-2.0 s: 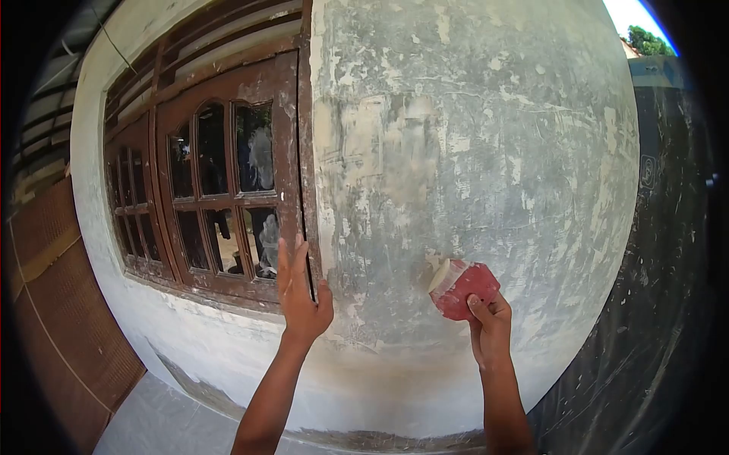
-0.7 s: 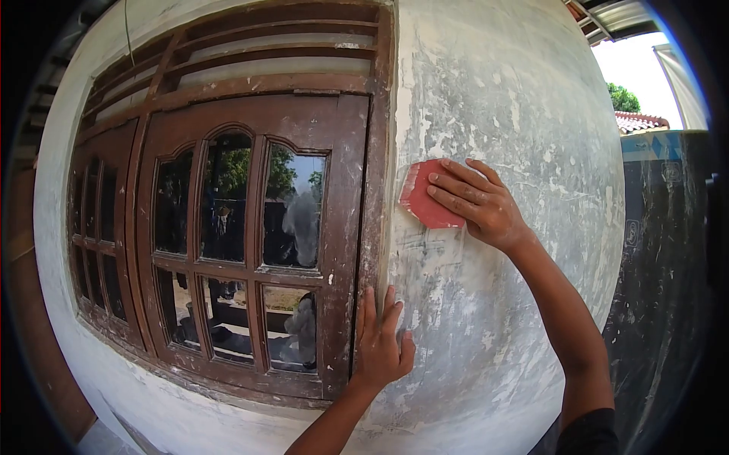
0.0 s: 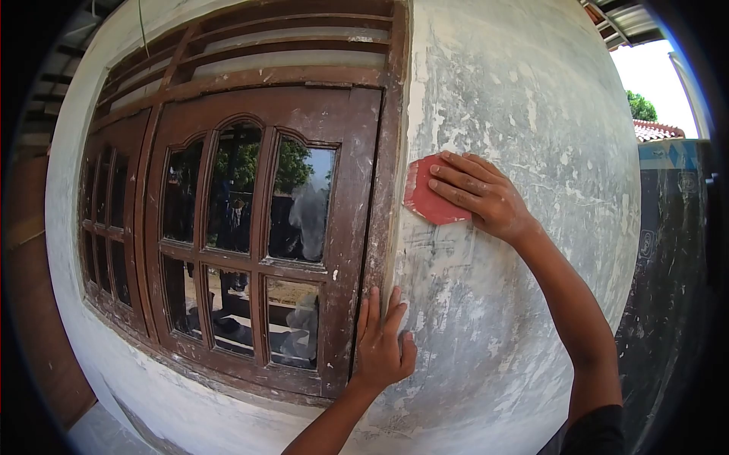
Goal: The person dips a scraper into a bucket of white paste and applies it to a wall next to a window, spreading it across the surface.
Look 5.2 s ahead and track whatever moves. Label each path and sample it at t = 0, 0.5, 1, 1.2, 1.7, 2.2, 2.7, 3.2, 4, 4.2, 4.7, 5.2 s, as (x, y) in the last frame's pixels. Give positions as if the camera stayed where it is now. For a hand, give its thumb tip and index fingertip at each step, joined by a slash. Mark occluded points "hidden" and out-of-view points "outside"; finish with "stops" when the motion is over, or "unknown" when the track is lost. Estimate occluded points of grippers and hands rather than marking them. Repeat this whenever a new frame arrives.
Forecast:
red plastic scraper: (439, 189) (463, 194) (447, 197) (468, 200) (438, 193) (476, 208) (443, 187) (466, 202) (460, 193) (447, 184) (465, 196) (481, 213)
right hand: (461, 199)/(431, 181) (476, 206)/(455, 187) (465, 209)/(441, 189) (483, 214)/(463, 193) (459, 207)/(434, 185) (489, 220)/(471, 200) (464, 202)/(442, 180) (483, 214)/(464, 190) (477, 205)/(458, 181) (469, 198)/(447, 174) (484, 209)/(463, 184) (494, 226)/(478, 203)

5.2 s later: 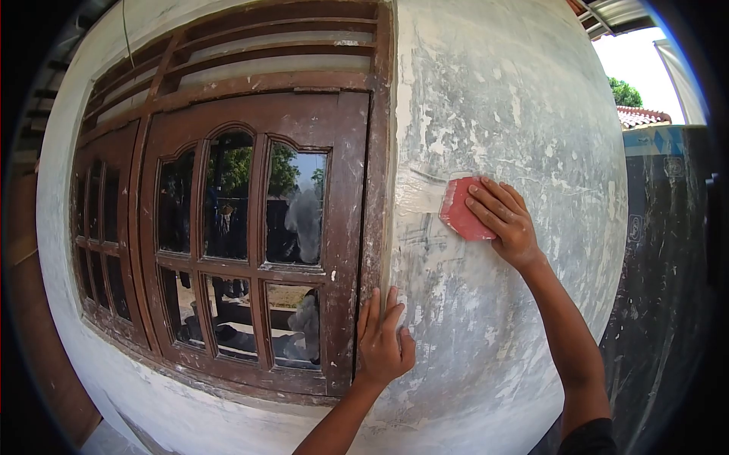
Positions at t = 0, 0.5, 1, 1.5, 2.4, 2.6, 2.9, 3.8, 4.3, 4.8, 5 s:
red plastic scraper: (470, 208) (434, 195) (465, 213) (466, 229) (463, 239) (463, 221) (435, 196) (411, 239) (410, 234) (415, 256) (406, 266)
left hand: (403, 328)/(398, 304) (401, 329)/(398, 304) (403, 329)/(401, 305) (402, 329)/(400, 305) (402, 329)/(399, 305) (402, 329)/(398, 305) (400, 329)/(397, 305) (391, 327)/(387, 307) (389, 326)/(381, 309) (388, 329)/(371, 308) (384, 330)/(370, 308)
right hand: (483, 220)/(468, 199) (458, 208)/(436, 185) (480, 225)/(464, 202) (482, 240)/(462, 220) (479, 261)/(462, 229) (476, 247)/(465, 209) (446, 226)/(435, 185) (418, 263)/(402, 230) (419, 261)/(400, 228) (418, 281)/(402, 253) (409, 288)/(393, 261)

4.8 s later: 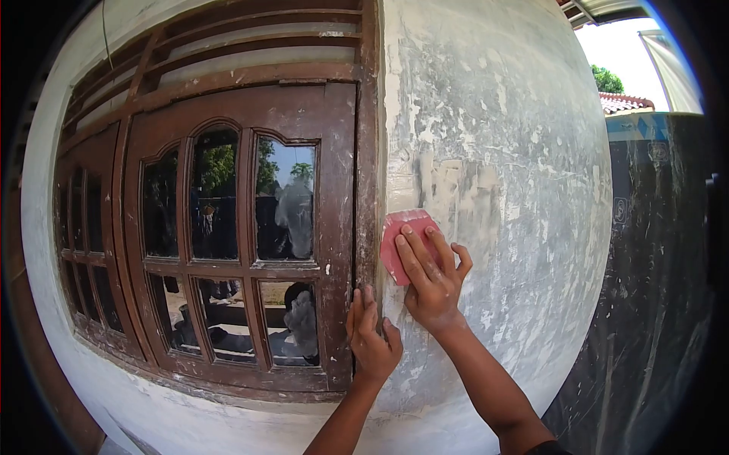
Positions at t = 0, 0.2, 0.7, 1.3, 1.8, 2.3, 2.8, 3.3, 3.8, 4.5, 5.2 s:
red plastic scraper: (410, 245) (402, 256) (404, 252) (406, 263) (416, 270) (420, 252) (420, 326) (407, 251) (411, 213) (407, 305) (441, 317)
left hand: (386, 320)/(368, 300) (383, 320)/(366, 300) (374, 322)/(363, 304) (378, 332)/(367, 319) (378, 333)/(370, 318) stops
right hand: (414, 269)/(398, 242) (405, 277)/(388, 251) (410, 277)/(392, 251) (411, 293)/(393, 267) (418, 295)/(403, 265) (421, 281)/(408, 248) (419, 343)/(407, 322) (412, 275)/(396, 250) (415, 251)/(400, 214) (411, 318)/(393, 294) (439, 338)/(427, 315)

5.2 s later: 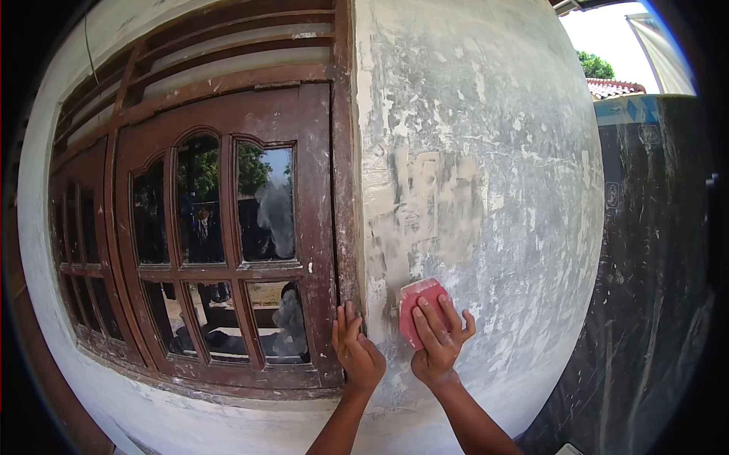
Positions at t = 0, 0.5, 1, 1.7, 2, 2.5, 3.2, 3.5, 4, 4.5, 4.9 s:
red plastic scraper: (425, 311) (418, 304) (441, 276) (426, 287) (415, 342) (449, 309) (550, 436) outside outside outside outside
left hand: (361, 333)/(357, 317) (361, 333)/(357, 318) (361, 336)/(358, 321) (362, 337)/(358, 321) (363, 342)/(357, 327) (387, 367)/(369, 349) (522, 447)/(508, 434) outside outside outside outside
right hand: (425, 332)/(410, 309) (418, 327)/(407, 301) (440, 304)/(433, 275) (427, 315)/(419, 287) (414, 359)/(405, 339) (449, 328)/(439, 310) (553, 434)/(550, 430) outside outside outside outside

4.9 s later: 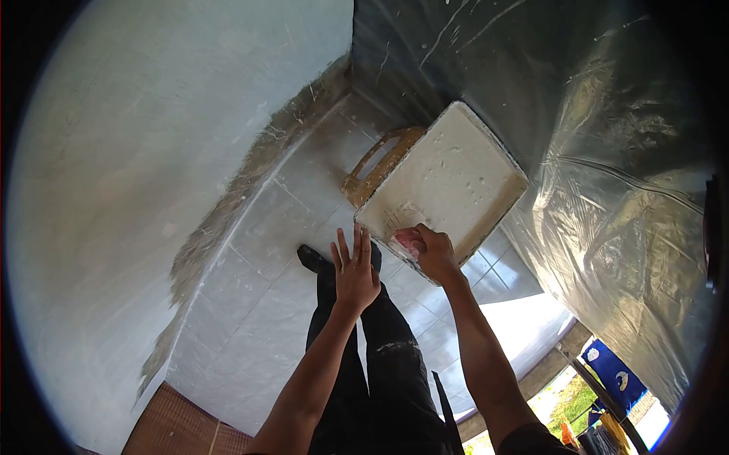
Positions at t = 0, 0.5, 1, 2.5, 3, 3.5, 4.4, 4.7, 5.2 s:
red plastic scraper: (409, 241) (416, 244) (438, 246) hidden hidden hidden hidden hidden hidden
right hand: (417, 244)/(415, 231) (423, 245)/(419, 233) (446, 246)/(440, 230) unknown

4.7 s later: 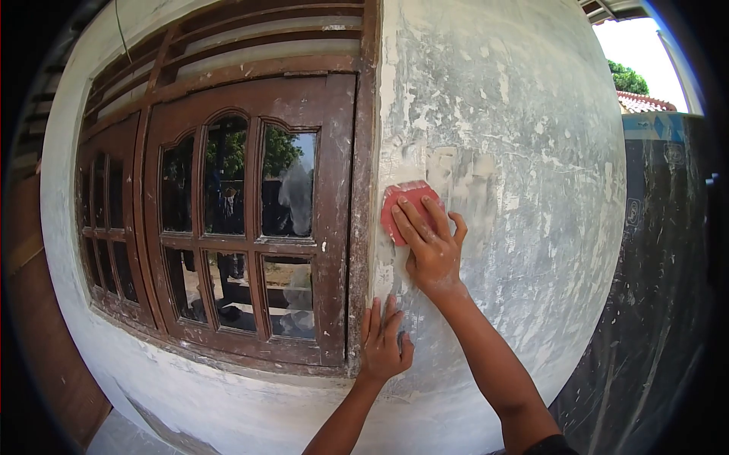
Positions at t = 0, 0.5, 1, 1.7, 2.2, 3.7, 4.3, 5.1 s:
red plastic scraper: (410, 212) (414, 175) (436, 178) (431, 175) (451, 251) (430, 196) (422, 272) (393, 242)
left hand: (402, 335)/(397, 311) (402, 335)/(397, 312) (402, 335)/(397, 313) (402, 336)/(397, 314) (403, 336)/(398, 314) (400, 339)/(395, 316) (396, 343)/(387, 322) (388, 345)/(374, 326)
right hand: (419, 239)/(398, 210) (426, 206)/(402, 175) (444, 208)/(423, 174) (440, 207)/(419, 174) (455, 271)/(437, 245) (436, 227)/(417, 195) (422, 295)/(407, 271) (394, 270)/(378, 244)

